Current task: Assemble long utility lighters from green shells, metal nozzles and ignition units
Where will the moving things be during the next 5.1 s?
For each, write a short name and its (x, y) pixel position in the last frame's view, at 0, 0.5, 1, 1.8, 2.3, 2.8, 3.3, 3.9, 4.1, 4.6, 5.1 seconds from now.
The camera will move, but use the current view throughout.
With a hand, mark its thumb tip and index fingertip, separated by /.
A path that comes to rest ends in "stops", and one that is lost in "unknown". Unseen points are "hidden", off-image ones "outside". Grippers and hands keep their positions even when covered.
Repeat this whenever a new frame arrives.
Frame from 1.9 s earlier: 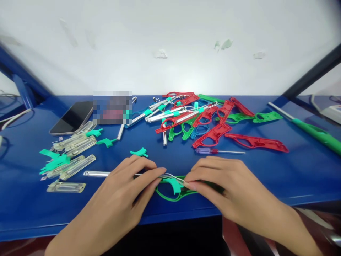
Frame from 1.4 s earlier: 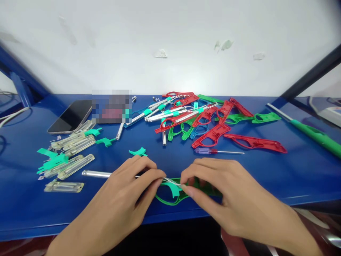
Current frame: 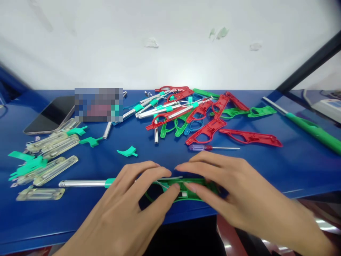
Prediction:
metal nozzle with wired ignition unit: (99, 183) (102, 182) (107, 174) (110, 172) (109, 173) (110, 172) (110, 171) (86, 165) (74, 173) (74, 183) (76, 185)
left hand: (155, 195)/(178, 190) (153, 200)/(178, 191) (151, 204)/(178, 198) (153, 210)/(176, 197) (162, 210)/(180, 199) (164, 206)/(180, 197) (158, 196)/(172, 186) (139, 183)/(151, 169) (131, 184)/(143, 175) (133, 184)/(149, 178) (128, 185)/(149, 178)
right hand: (188, 183)/(177, 173) (189, 193)/(181, 185) (189, 202)/(188, 195) (189, 200)/(187, 194) (189, 200)/(187, 193) (190, 201)/(189, 195) (191, 199)/(185, 187) (194, 198)/(180, 184) (199, 198)/(187, 189) (205, 195)/(195, 188) (204, 195)/(194, 188)

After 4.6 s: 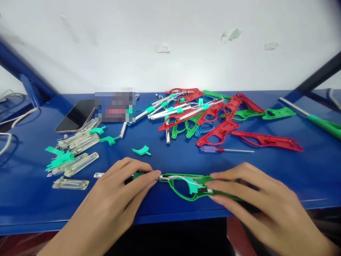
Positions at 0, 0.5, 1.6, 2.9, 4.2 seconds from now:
metal nozzle with wired ignition unit: (100, 175) (101, 177) (107, 178) (119, 180) (112, 195)
left hand: (148, 180)/(162, 175) (143, 181)/(163, 175) (156, 186)/(172, 174) (157, 197)/(183, 183) (160, 205)/(180, 195)
right hand: (217, 195)/(207, 187) (217, 195)/(206, 187) (220, 194)/(199, 180) (219, 195)/(195, 179) (223, 195)/(195, 186)

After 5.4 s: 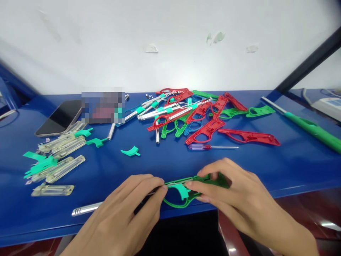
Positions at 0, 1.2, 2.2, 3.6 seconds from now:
green lighter shell half: (186, 189) (195, 185) (197, 185) (203, 185)
metal nozzle with wired ignition unit: (92, 208) (113, 191) (118, 187) (130, 179)
left hand: (149, 206)/(168, 193) (183, 185)/(180, 191) (176, 192)/(191, 188) (192, 187)/(193, 185)
right hand: (203, 195)/(185, 186) (199, 193)/(192, 179) (201, 194)/(193, 181) (199, 196)/(197, 181)

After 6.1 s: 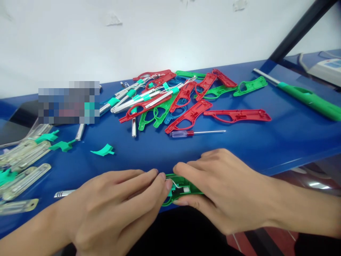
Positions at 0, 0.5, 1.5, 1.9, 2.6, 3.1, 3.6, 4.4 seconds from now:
metal nozzle with wired ignition unit: (66, 193) (70, 191) (70, 192) (69, 193) (75, 191) (74, 190) (73, 192) (69, 195)
left hand: (149, 200)/(175, 189) (152, 203)/(180, 193) (161, 194)/(170, 195) (156, 211)/(170, 198) (164, 212)/(169, 203) (163, 205)/(175, 193) (168, 209)/(167, 202) (167, 208)/(166, 202)
right hand: (176, 196)/(184, 189) (184, 195)/(189, 191) (182, 192)/(187, 188) (180, 198)/(186, 189) (175, 204)/(180, 184) (174, 205)/(186, 193) (175, 202)/(189, 195) (174, 203)/(187, 191)

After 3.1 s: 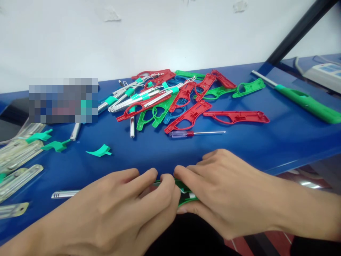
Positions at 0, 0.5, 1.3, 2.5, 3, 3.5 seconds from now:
metal nozzle with wired ignition unit: (68, 194) (67, 196) (63, 199) (72, 196) (69, 199) (65, 196)
left hand: (163, 208)/(175, 196) (168, 213)/(167, 205) (167, 211)/(165, 205) (153, 221)/(169, 206) (153, 231)/(166, 207) (157, 209)/(170, 196)
right hand: (174, 208)/(185, 195) (174, 205)/(188, 197) (174, 206)/(187, 193) (193, 205)/(179, 189) (191, 203)/(177, 186) (186, 199)/(176, 179)

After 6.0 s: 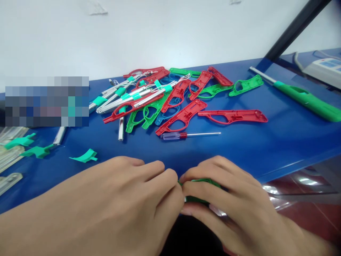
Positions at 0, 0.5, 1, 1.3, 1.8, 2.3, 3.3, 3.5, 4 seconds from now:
green lighter shell half: (188, 192) (185, 195) (174, 198) (174, 197) (175, 198) (178, 198) (173, 193) stops
right hand: (181, 203)/(181, 196) (181, 201)/(182, 192) (179, 202)/(179, 194) (182, 198)/(179, 194) (180, 200)/(182, 198) (180, 203)/(181, 196) (199, 200)/(181, 205) (193, 205)/(181, 209) (185, 201)/(181, 203)

